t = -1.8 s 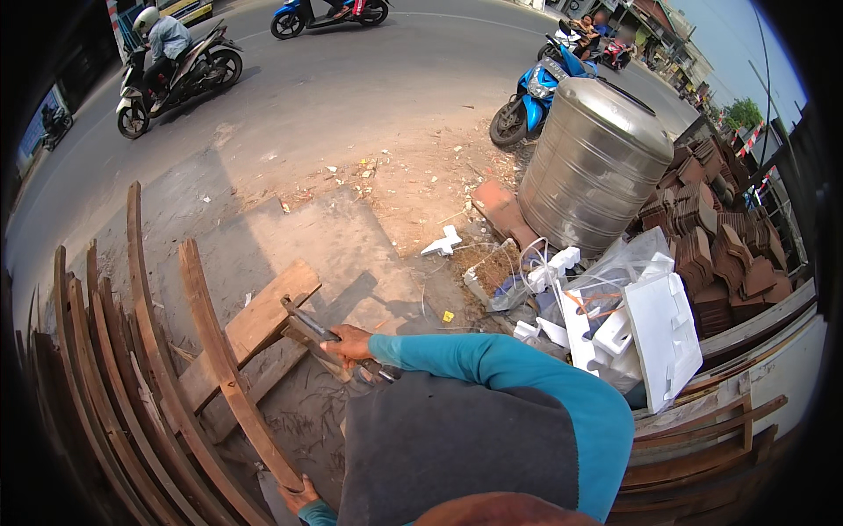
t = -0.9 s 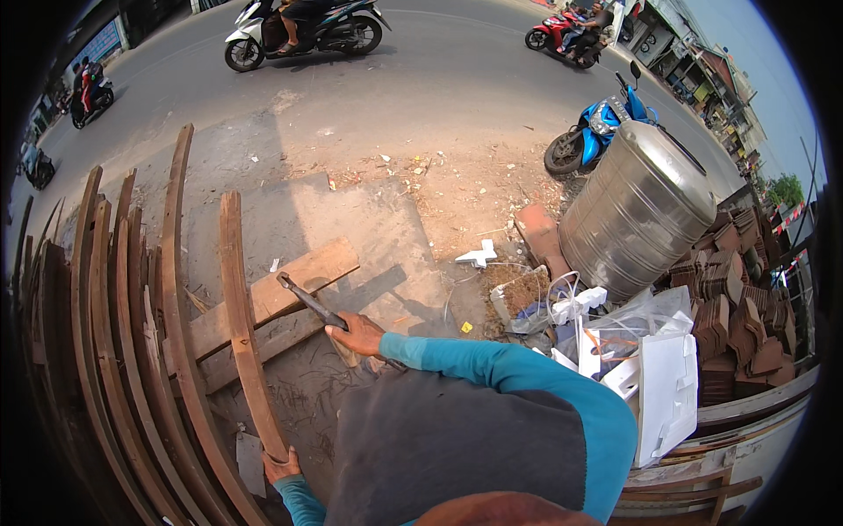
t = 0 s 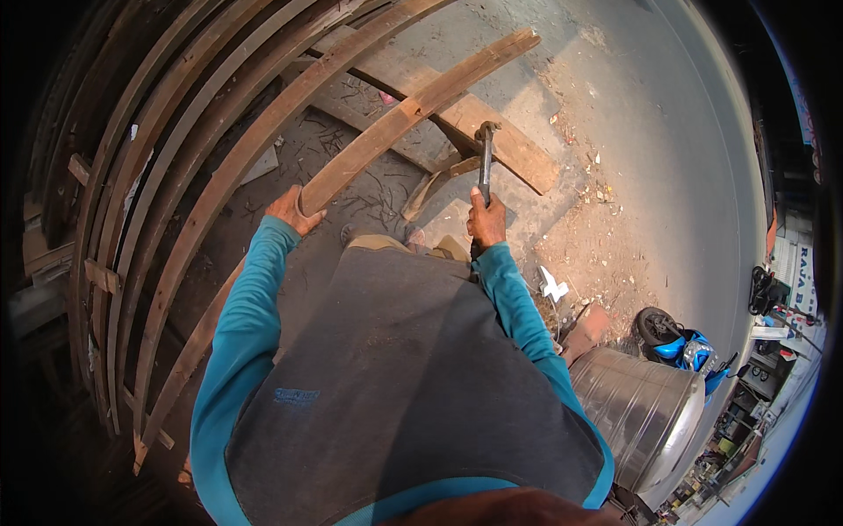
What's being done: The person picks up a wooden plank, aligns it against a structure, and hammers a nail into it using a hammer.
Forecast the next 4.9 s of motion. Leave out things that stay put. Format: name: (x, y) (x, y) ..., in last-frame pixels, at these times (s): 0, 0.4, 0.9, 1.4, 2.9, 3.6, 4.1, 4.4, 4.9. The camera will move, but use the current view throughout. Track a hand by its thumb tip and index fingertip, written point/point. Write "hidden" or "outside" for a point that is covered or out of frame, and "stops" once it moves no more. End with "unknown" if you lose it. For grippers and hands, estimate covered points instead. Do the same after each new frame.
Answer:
claw hammer: (485, 171) (550, 113) (449, 128) (433, 151) (451, 145) (461, 130) (450, 139) (440, 149) (433, 149)
right hand: (474, 189)/(472, 203) (503, 153)/(497, 151) (438, 163)/(444, 176) (433, 180)/(443, 184) (443, 157)/(452, 169) (449, 159)/(452, 158) (448, 159)/(454, 161) (440, 163)/(450, 167) (430, 166)/(444, 169)

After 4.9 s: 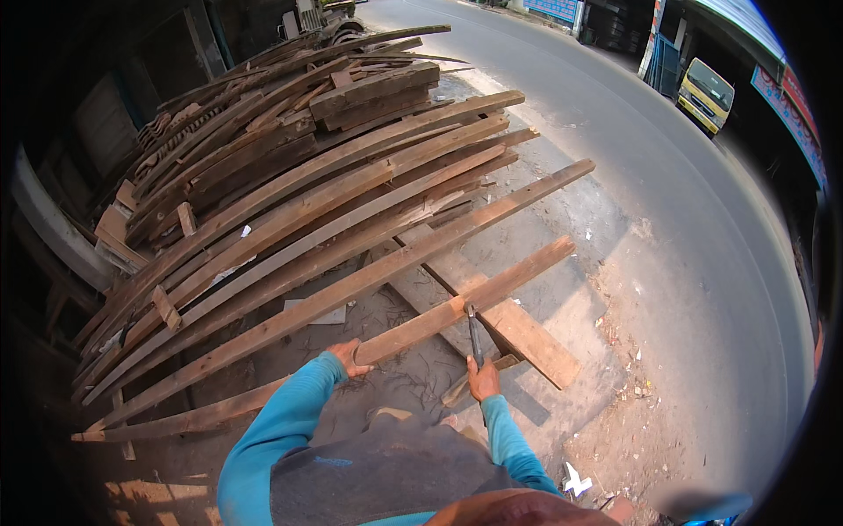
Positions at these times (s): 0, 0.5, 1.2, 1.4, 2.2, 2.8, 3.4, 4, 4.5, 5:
claw hammer: (476, 345) (486, 346) (411, 388) (414, 390) (400, 387) (368, 442) (342, 434) (351, 432) (357, 430) (366, 429)
long wooden plank: (369, 351) (310, 389) (310, 389) (310, 389) (294, 408) (273, 412) (290, 416) (236, 430) (215, 431) (237, 448)
left hand: (371, 370)/(359, 347) (341, 378)/(320, 347) (227, 442)/(199, 420) (228, 436)/(201, 414) (235, 420)/(233, 401) (220, 426)/(234, 415) (241, 423)/(257, 417) (185, 448)/(198, 460) (158, 430)/(172, 423) (182, 442)/(204, 455)
right hand: (469, 357)/(481, 363) (476, 360)/(487, 365) (396, 403)/(419, 400) (399, 399)/(413, 406) (383, 400)/(389, 411) (349, 449)/(350, 461) (325, 445)/(335, 455) (338, 438)/(346, 453) (351, 439)/(356, 459) (357, 433)/(363, 452)

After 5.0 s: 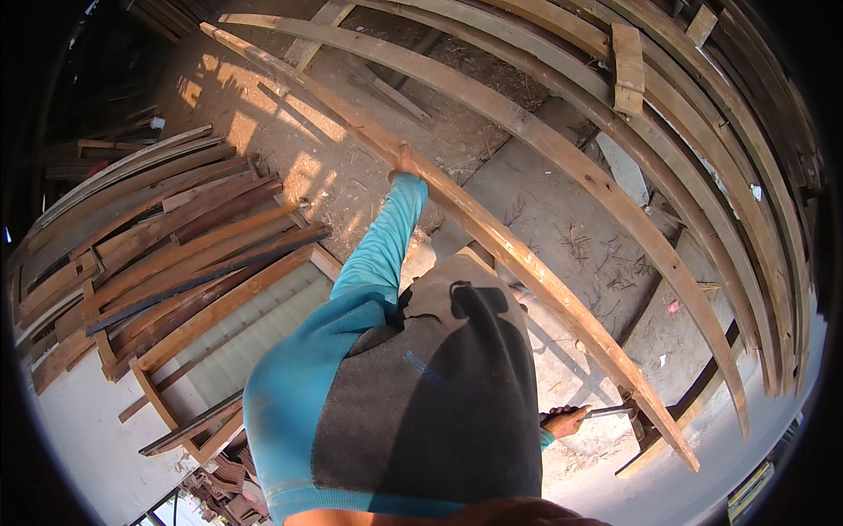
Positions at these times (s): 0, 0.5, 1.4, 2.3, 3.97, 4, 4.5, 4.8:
claw hammer: (601, 412) (603, 376) (609, 378) (640, 450) (599, 521) (605, 499) (623, 450) (654, 429)
long wooden plank: (461, 206) (512, 228) (593, 288) (542, 236) (600, 282) (602, 284) (597, 289) (596, 290)
left hand: (401, 138)/(405, 162) (398, 123)/(388, 132) (585, 315)/(607, 292) (588, 318)/(605, 297) (587, 305)/(605, 294) (588, 305)/(606, 294) (587, 313)/(602, 297) (581, 320)/(598, 307)
right hand: (593, 402)/(573, 405) (591, 372)/(574, 377) (589, 391)/(590, 403) (615, 439)/(611, 434) (621, 472)/(627, 467) (616, 461)/(621, 456) (619, 423)/(620, 419) (629, 425)/(619, 423)

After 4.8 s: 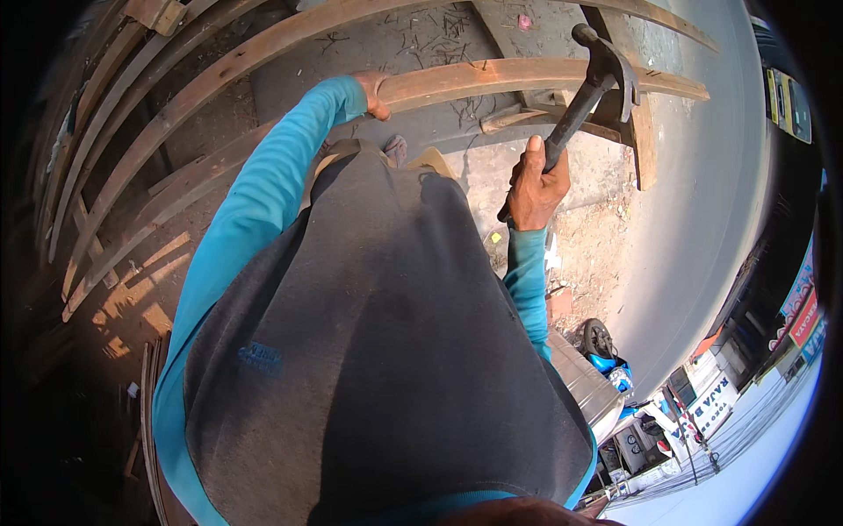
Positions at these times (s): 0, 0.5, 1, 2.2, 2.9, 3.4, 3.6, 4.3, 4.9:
claw hammer: (574, 116) (545, 114) (587, 136) (687, 242) (491, 40) (496, 23) (530, 88) (517, 51) (534, 100)
long wooden plank: (395, 91) (392, 94) (404, 88) (397, 84) (337, 106) (353, 102) (351, 99) (343, 98) (328, 103)
left hand: (386, 129)/(396, 100) (384, 121)/(386, 87) (386, 121)/(391, 86) (381, 121)/(385, 87) (392, 112)/(394, 85) (394, 105)/(401, 80) (395, 108)/(403, 81) (392, 113)/(396, 84) (388, 115)/(393, 85)
right hand: (536, 144)/(529, 154) (516, 143)/(517, 157) (541, 165)/(534, 172) (619, 189)/(609, 182) (540, 77)/(551, 67) (541, 67)/(550, 51) (572, 103)/(568, 86) (555, 101)/(558, 80) (521, 138)/(529, 148)

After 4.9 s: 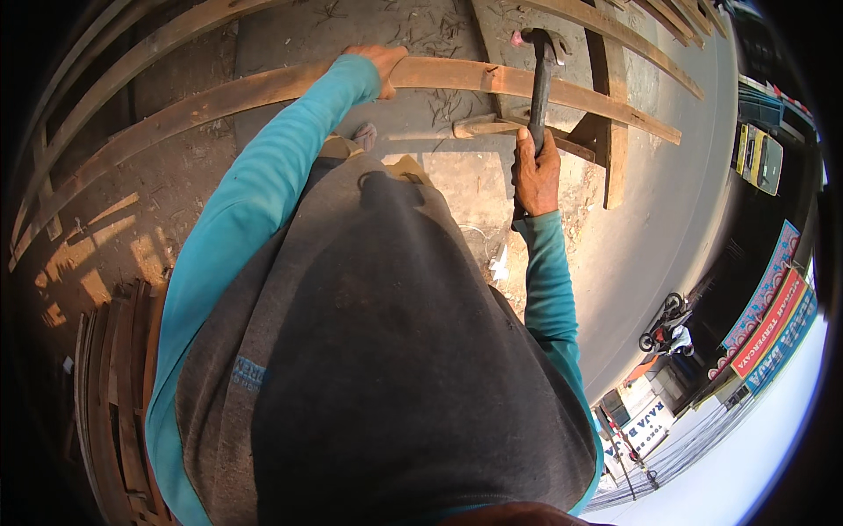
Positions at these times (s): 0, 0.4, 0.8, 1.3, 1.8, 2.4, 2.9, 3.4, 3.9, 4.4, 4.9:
claw hammer: (539, 100) (672, 170) (697, 143) (653, 115) (608, 110) (636, 114) (489, 135) (371, 128) (162, 164) (85, 103) (67, 123)
long wooden plank: (306, 80) (292, 86) (289, 88) (290, 88) (290, 90) (284, 92) (315, 81) (271, 76) (271, 76) (130, 139) (127, 146)
left hand: (384, 90)/(395, 62) (381, 92)/(394, 60) (379, 94)/(389, 64) (380, 107)/(391, 75) (379, 104)/(391, 75) (383, 97)/(392, 65) (392, 93)/(409, 55) (190, 179)/(185, 171) (120, 210)/(112, 206) (84, 191)/(65, 166) (99, 184)/(90, 158)
right hand: (521, 131)/(523, 144) (608, 146)/(594, 141) (662, 149)/(628, 140) (624, 134)/(598, 140) (586, 132)/(568, 152) (611, 128)/(596, 150) (473, 149)/(472, 166) (358, 157)/(367, 171) (165, 194)/(184, 183) (85, 121)/(96, 124) (70, 146)/(81, 149)

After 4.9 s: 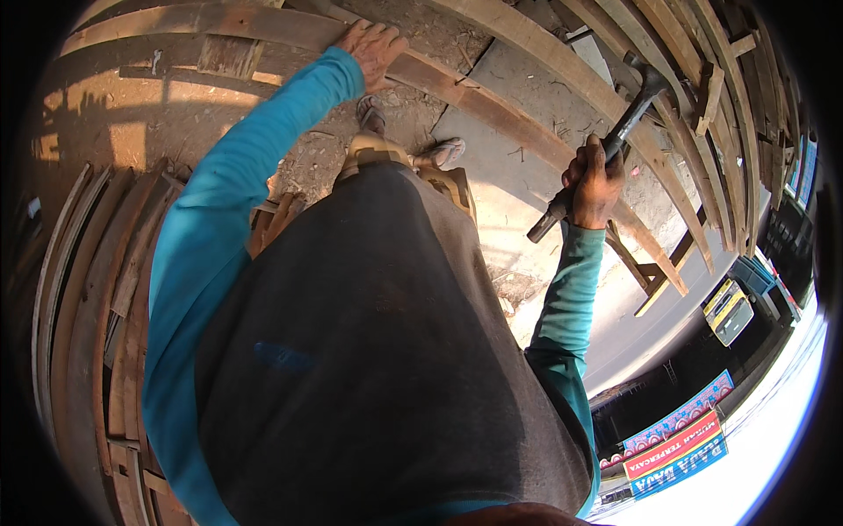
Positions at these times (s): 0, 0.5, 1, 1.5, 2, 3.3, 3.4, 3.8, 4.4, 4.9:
claw hammer: (622, 129) (619, 78) (602, 30) (536, 82) (514, 144) (682, 308) (608, 343) (664, 350) (602, 318) (593, 263)
long wooden plank: (520, 129) (522, 127) (526, 129) (525, 130) (538, 136) (534, 120) (533, 123) (540, 126) stops
left hand: (389, 84)/(399, 41) (396, 79)/(408, 44) (398, 82)/(412, 43) (406, 79)/(419, 40) (402, 77)/(417, 34) (400, 73)/(408, 25) (403, 75)/(414, 28) (396, 72)/(406, 24) (402, 70)/(415, 27) (404, 69)/(412, 26)
right hand: (593, 137)/(587, 149) (607, 116)/(620, 113) (605, 72)/(607, 58) (581, 131)/(573, 96) (495, 183)/(509, 183) (622, 274)/(605, 235) (564, 293)/(566, 248) (613, 294)/(598, 258) (573, 270)/(566, 239) (547, 219)/(539, 208)

